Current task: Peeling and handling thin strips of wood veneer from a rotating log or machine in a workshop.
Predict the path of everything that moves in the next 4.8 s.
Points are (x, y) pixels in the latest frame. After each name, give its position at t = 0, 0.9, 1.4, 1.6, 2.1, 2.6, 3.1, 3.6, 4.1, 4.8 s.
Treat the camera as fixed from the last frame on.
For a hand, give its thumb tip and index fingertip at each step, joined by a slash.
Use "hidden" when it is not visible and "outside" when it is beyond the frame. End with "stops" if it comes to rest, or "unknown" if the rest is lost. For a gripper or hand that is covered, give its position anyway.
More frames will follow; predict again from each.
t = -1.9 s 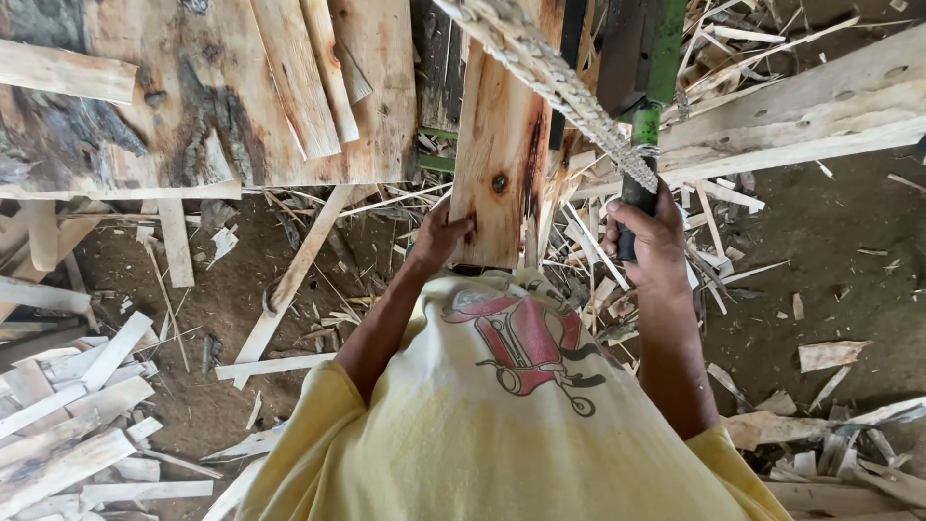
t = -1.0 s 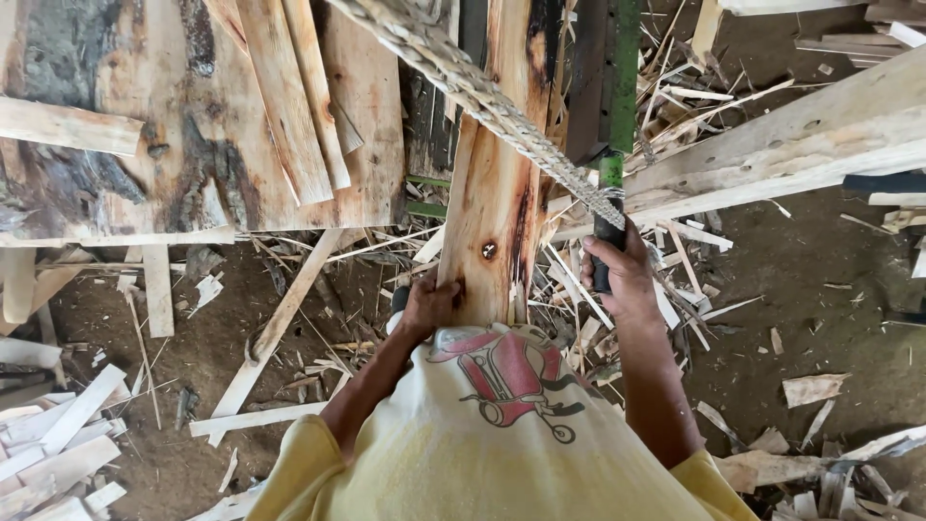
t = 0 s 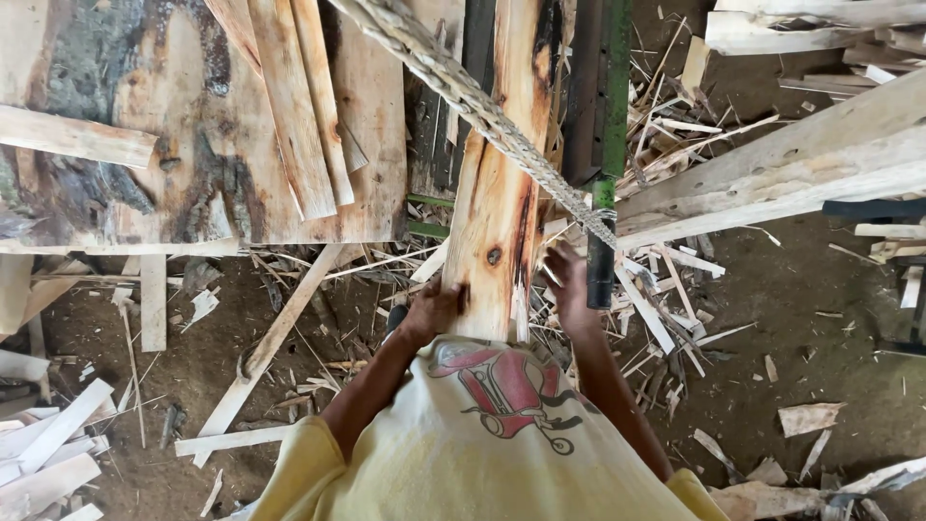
veneer strip with knot hole: (505, 166) (509, 171) (503, 182) (511, 194) (530, 174) (522, 182) (516, 209) (519, 171) (524, 176) (521, 160)
green cutter blade lever with black handle: (608, 130) (608, 130) (608, 130) (608, 130) (608, 130) (625, 142) (679, 101) (631, 128) (596, 138) (584, 138)
left hand: (460, 286)/(466, 277) (497, 278)/(493, 266) (461, 274)/(488, 283) (461, 288)/(481, 283) (480, 297)/(483, 293) (487, 322)/(492, 315) (479, 341)/(479, 321) (483, 307)/(478, 284) (497, 300)/(482, 275) (498, 275)/(494, 258)
right hand: (591, 267)/(564, 240) (479, 279)/(489, 236) (519, 274)/(526, 265) (526, 271)/(530, 270) (545, 282)/(547, 281) (645, 264)/(605, 255) (637, 266)/(637, 234) (582, 265)/(594, 229) (576, 278)/(585, 246) (563, 274)/(578, 258)

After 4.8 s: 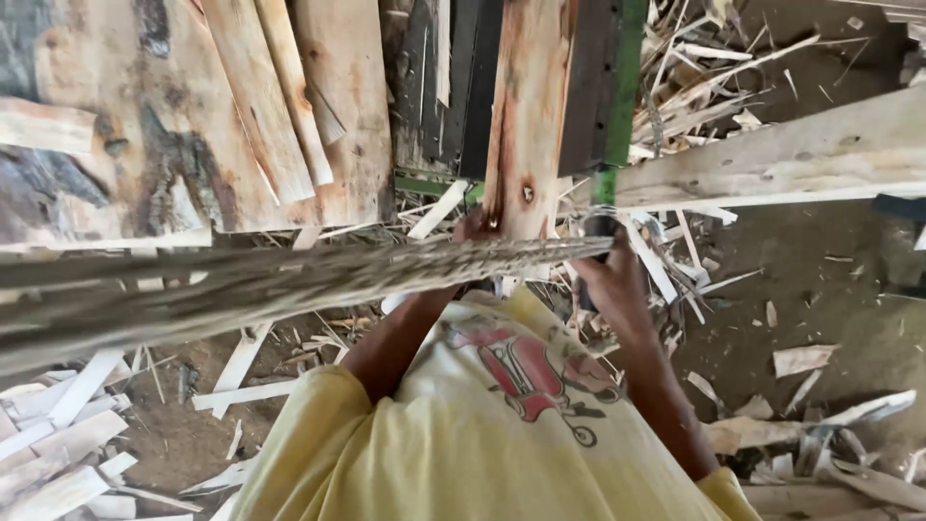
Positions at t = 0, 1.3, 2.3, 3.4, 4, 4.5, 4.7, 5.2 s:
veneer strip with knot hole: (530, 101) (526, 90) (534, 9) (550, 89) (534, 105) (548, 108) (546, 107) (565, 91)
green cutter blade lever with black handle: (613, 123) (622, 122) (642, 111) (687, 88) (624, 99) (626, 111) (613, 122) (619, 124)
left hand: (501, 236)/(497, 217) (497, 140)/(492, 140) (494, 146)/(490, 116) (497, 272)/(496, 237) (508, 264)/(499, 232) (516, 262)/(506, 226) (515, 263)/(506, 228) (538, 199)/(541, 181)
right hand: (573, 248)/(591, 227) (580, 244)/(597, 218) (587, 251)/(612, 219) (635, 243)/(644, 216) (593, 244)/(605, 213) (591, 245)/(610, 214) (574, 236)/(591, 223) (583, 243)/(602, 230)

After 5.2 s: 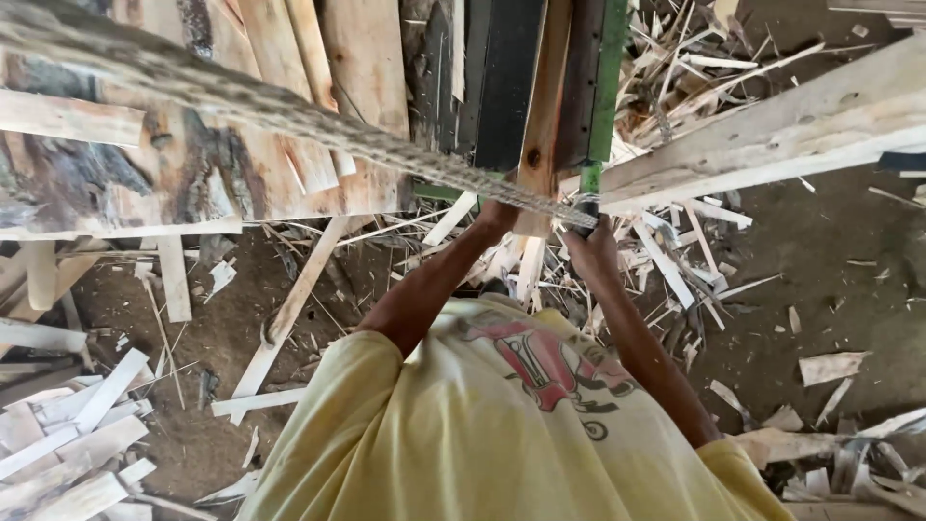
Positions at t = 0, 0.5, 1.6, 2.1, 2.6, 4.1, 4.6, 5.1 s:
veneer strip with knot hole: (548, 94) (546, 79) (536, 82) (527, 63) (519, 113) (518, 137) (528, 144) (521, 148)
green cutter blade lever with black handle: (598, 119) (616, 102) (608, 87) (638, 78) (651, 66) stops
thin reddish veneer offcut: hidden hidden (557, 102) (557, 102) (563, 133) (559, 159) (566, 168) (561, 218)
left hand: (528, 199)/(531, 181) (530, 164)/(516, 139) (518, 153)/(514, 127) (496, 185)/(497, 170) (499, 214)/(499, 217) (513, 235)/(501, 238) (500, 242)/(515, 231) (513, 213)/(519, 208)
right hand: (570, 235)/(589, 223) (588, 229)/(603, 213) (581, 230)/(589, 211) (584, 228)/(590, 225) (542, 197)/(534, 211) (526, 264)/(531, 266) (530, 247)/(535, 254) (556, 296)/(572, 292)

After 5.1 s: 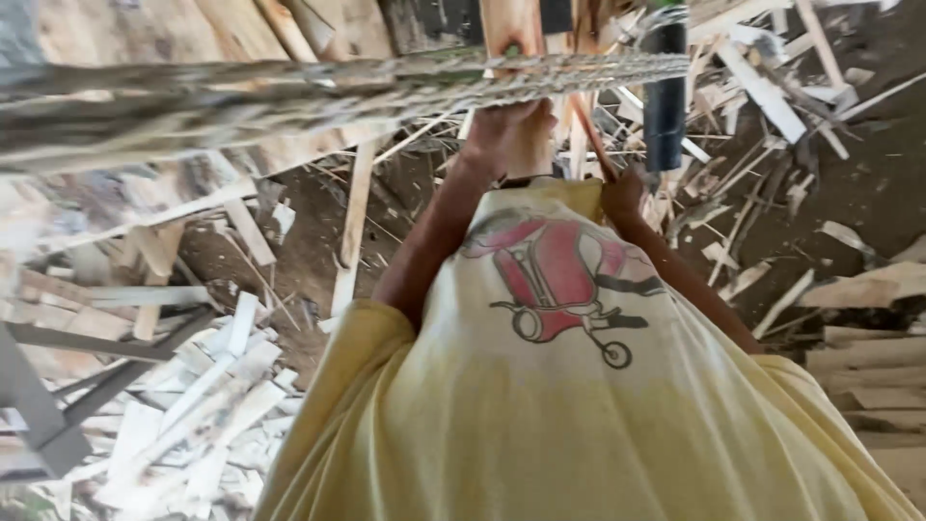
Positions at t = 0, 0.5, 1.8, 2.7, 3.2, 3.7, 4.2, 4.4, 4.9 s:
veneer strip with knot hole: (511, 29) outside outside (393, 88) (334, 62) (250, 14) outside outside outside
bunch of trimmed pale veneer strips: (239, 29) (239, 29) (239, 29) (239, 29) (239, 29) (239, 29) (239, 29) (239, 29) outside
thin reddish veneer offcut: (583, 101) (579, 38) outside outside hidden hidden hidden hidden hidden
left hand: (516, 118)/(523, 109) (499, 116)/(515, 112) (448, 179)/(448, 154) (378, 225)/(362, 232) (356, 211)/(350, 201) (247, 12)/(227, 5) (354, 83)/(325, 67) (369, 104)/(344, 78) (358, 102)/(341, 80)
right hand: (591, 194)/(609, 186) (585, 174)/(591, 175) (507, 126)/(499, 117) outside/(433, 6) (442, 23)/(445, 21) (388, 211)/(375, 174) (404, 63)/(406, 35) (401, 77)/(402, 55) (365, 59)/(360, 13)

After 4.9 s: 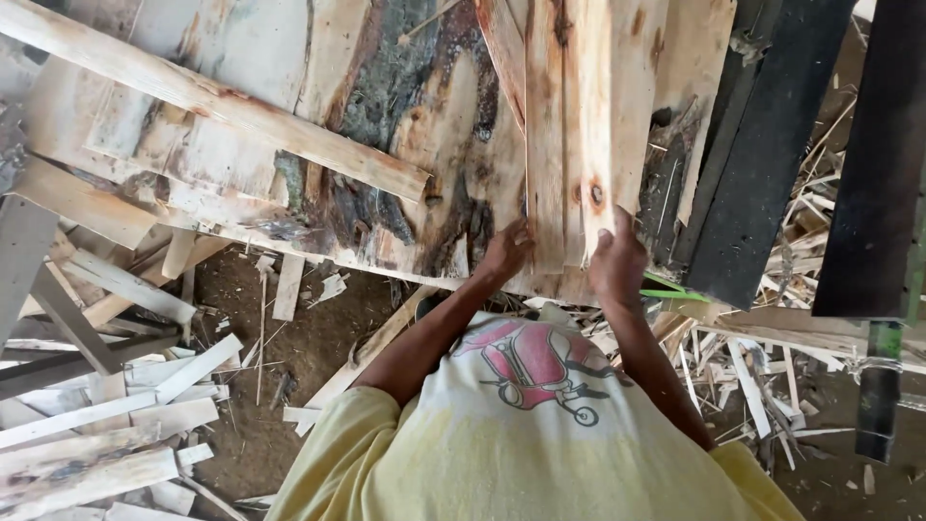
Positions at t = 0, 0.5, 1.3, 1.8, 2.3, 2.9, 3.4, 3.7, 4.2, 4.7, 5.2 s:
veneer strip with knot hole: (596, 109) (551, 167) (568, 184) (554, 166) (558, 128) (525, 116) (509, 126) (502, 126) (535, 131) (526, 141) (541, 146)
bunch of trimmed pale veneer strips: (550, 116) (555, 172) (537, 201) (533, 167) (536, 129) (519, 116) (499, 123) (492, 122) (513, 154) (520, 144) (532, 151)
left hand: (532, 240)/(525, 219) (531, 237)/(533, 218) (539, 233)/(544, 221) (527, 226)/(522, 207) (538, 227)/(536, 219) (493, 164)/(544, 171) (519, 162)/(551, 168) (484, 172)/(539, 172) (484, 169)/(531, 172) (537, 188)/(553, 193) (536, 172)/(522, 158)
right hand: (597, 232)/(612, 207) (552, 261)/(573, 231) (569, 244)/(574, 228) (555, 248)/(567, 224) (548, 245)/(569, 229) (538, 290)/(554, 253) (521, 307)/(547, 249) (520, 296)/(549, 250) (555, 296)/(588, 251) (553, 310)/(575, 283) (560, 335)/(568, 322)

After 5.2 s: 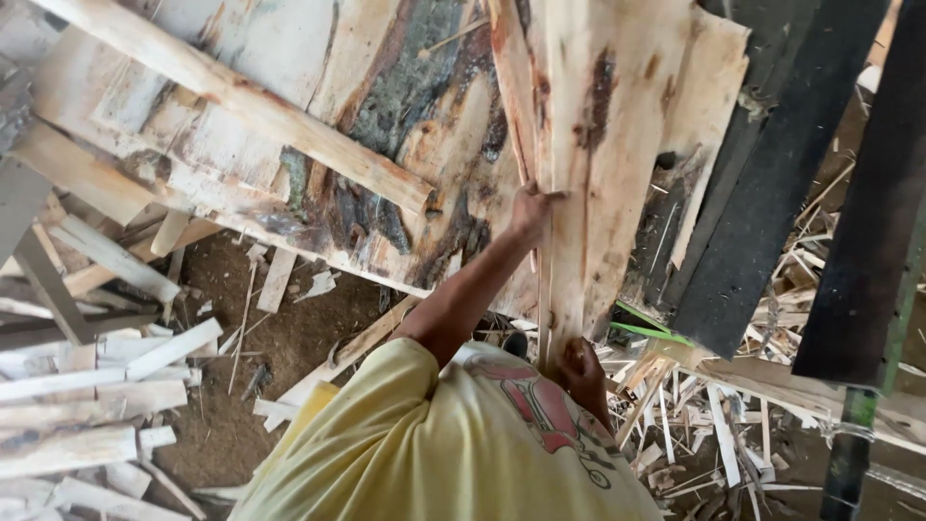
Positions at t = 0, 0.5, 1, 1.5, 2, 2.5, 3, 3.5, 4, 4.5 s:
veneer strip with knot hole: (569, 166) (424, 161) hidden hidden hidden hidden hidden hidden hidden hidden
bunch of trimmed pale veneer strips: (560, 169) (415, 170) hidden hidden hidden hidden hidden hidden hidden hidden
reddish split veneer strip: (514, 87) (514, 87) (514, 87) (514, 87) (518, 141) (519, 127) (513, 168) (589, 263) (611, 372) (658, 331)
left hand: (561, 191)/(548, 175) (420, 182)/(399, 158) (181, 366)/(191, 357) (376, 260)/(370, 244) (422, 262)/(423, 248) (400, 256)/(402, 243) (463, 176)/(465, 171) (571, 291)/(572, 265) (567, 223)/(600, 190) (689, 130)/(664, 127)
right hand: (559, 355)/(568, 343) (525, 344)/(528, 304) (219, 360)/(204, 318) (445, 306)/(445, 283) (505, 269)/(540, 238) (519, 259)/(543, 221) (548, 328)/(545, 304) (589, 410)/(591, 402) (658, 520)/outside (649, 435)/(639, 437)

